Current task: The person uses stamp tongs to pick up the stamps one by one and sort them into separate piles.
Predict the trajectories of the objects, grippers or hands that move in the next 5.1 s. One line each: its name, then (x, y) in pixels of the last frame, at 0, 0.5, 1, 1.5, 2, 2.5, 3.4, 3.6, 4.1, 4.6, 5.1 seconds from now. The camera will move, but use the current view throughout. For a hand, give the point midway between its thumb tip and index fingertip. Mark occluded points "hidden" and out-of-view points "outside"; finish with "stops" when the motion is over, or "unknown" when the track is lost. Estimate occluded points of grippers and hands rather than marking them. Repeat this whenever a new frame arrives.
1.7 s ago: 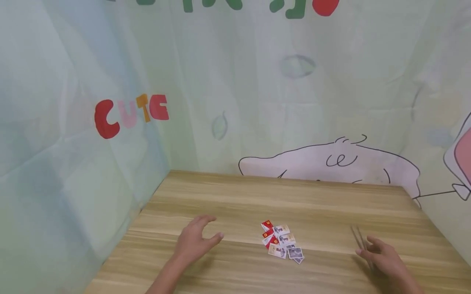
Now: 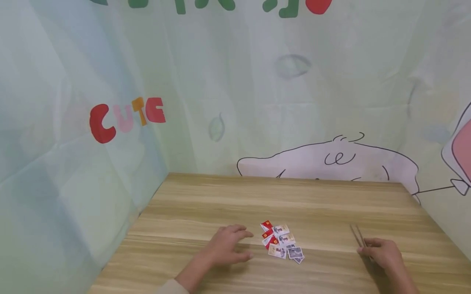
metal stamp tongs: (363, 244) (362, 243) (362, 241) (361, 237) (357, 236) (350, 235) (337, 240) (335, 241) (330, 246) (323, 250) (315, 252)
left hand: (243, 242) (253, 246) (255, 248) (260, 252) (262, 257) (266, 264) stops
right hand: (349, 243) (352, 245) (352, 243) (354, 237) (350, 237) (342, 235) (329, 240) (328, 242) (323, 247) (316, 250) (305, 252)

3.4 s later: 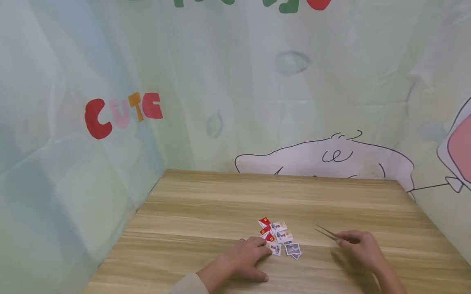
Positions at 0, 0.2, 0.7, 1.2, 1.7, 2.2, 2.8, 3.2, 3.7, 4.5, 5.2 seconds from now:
metal stamp tongs: (334, 237) (332, 238) (327, 243) (321, 247) (312, 248) (303, 248) (298, 251) (296, 249) (296, 249) (298, 248) (310, 244)
cream illustrated stamp: (274, 248) (274, 248) (274, 248) (274, 248) (274, 248) (274, 248) (274, 248) (274, 248) (274, 248) (273, 242) (288, 234)
left hand: (260, 262) (260, 262) (261, 262) (260, 262) (261, 262) (261, 261) (261, 261) (261, 261) (260, 261) (257, 256) (265, 254)
right hand: (326, 237) (325, 239) (320, 243) (313, 247) (303, 249) (296, 250) (293, 252) (290, 251) (289, 250) (294, 249) (306, 246)

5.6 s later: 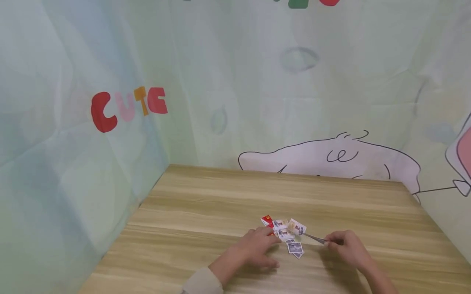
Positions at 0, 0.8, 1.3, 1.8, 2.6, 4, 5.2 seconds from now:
metal stamp tongs: (319, 239) (331, 232) (336, 228) (339, 224) (344, 217) (345, 216) (339, 223)
cream illustrated stamp: (297, 227) (310, 219) (314, 214) (319, 210) (327, 202) stops
left hand: (270, 251) (283, 250) (284, 252) (281, 247) (279, 247) (277, 249) (275, 249)
right hand: (314, 241) (326, 233) (331, 229) (335, 224) (340, 217) (340, 218) (333, 225)

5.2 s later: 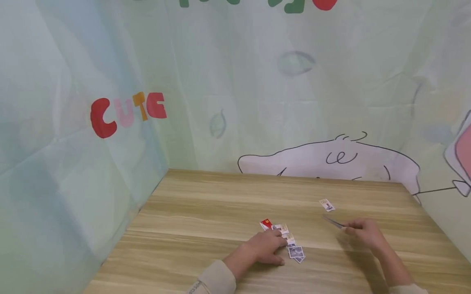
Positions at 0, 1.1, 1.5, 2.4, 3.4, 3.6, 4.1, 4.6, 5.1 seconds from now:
metal stamp tongs: (339, 225) (328, 229) (322, 234) (311, 240) (309, 239) (315, 238) (318, 237) (324, 235) (329, 234)
cream illustrated stamp: (289, 239) (289, 239) (289, 239) (289, 239) (289, 234) (293, 233) (295, 231) (301, 228) (307, 226)
left hand: (275, 252) (277, 251) (277, 251) (276, 251) (276, 251) (277, 252) (277, 257) (280, 263) (283, 264)
right hand: (333, 227) (322, 232) (317, 234) (306, 240) (307, 239) (312, 238) (315, 238) (320, 236) (326, 236)

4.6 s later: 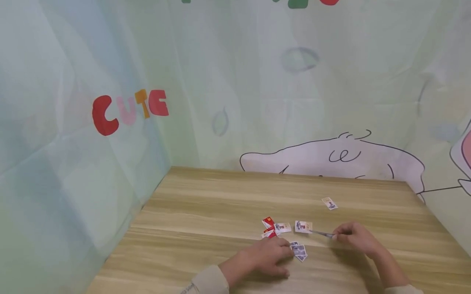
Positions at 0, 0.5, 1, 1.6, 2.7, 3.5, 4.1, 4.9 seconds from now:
metal stamp tongs: (326, 234) (331, 233) (337, 232) (344, 230) (352, 221) (351, 218) (352, 220) (355, 221)
cream illustrated stamp: (303, 227) (309, 225) (315, 223) (322, 220) (332, 208) stops
right hand: (323, 235) (328, 234) (333, 233) (339, 232) (349, 220) (346, 218) (348, 221) (352, 223)

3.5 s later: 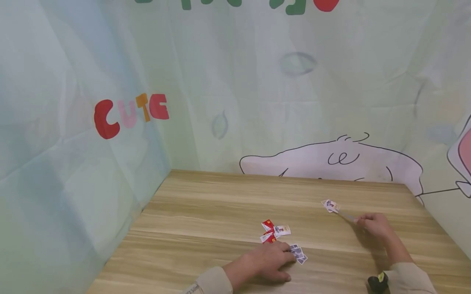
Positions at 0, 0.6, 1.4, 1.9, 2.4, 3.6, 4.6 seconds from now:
metal stamp tongs: (350, 220) (352, 222) (355, 223) (352, 221) (349, 226) (336, 241) (323, 250)
right hand: (346, 220) (348, 223) (351, 225) (347, 223) (343, 227) (330, 241) (319, 249)

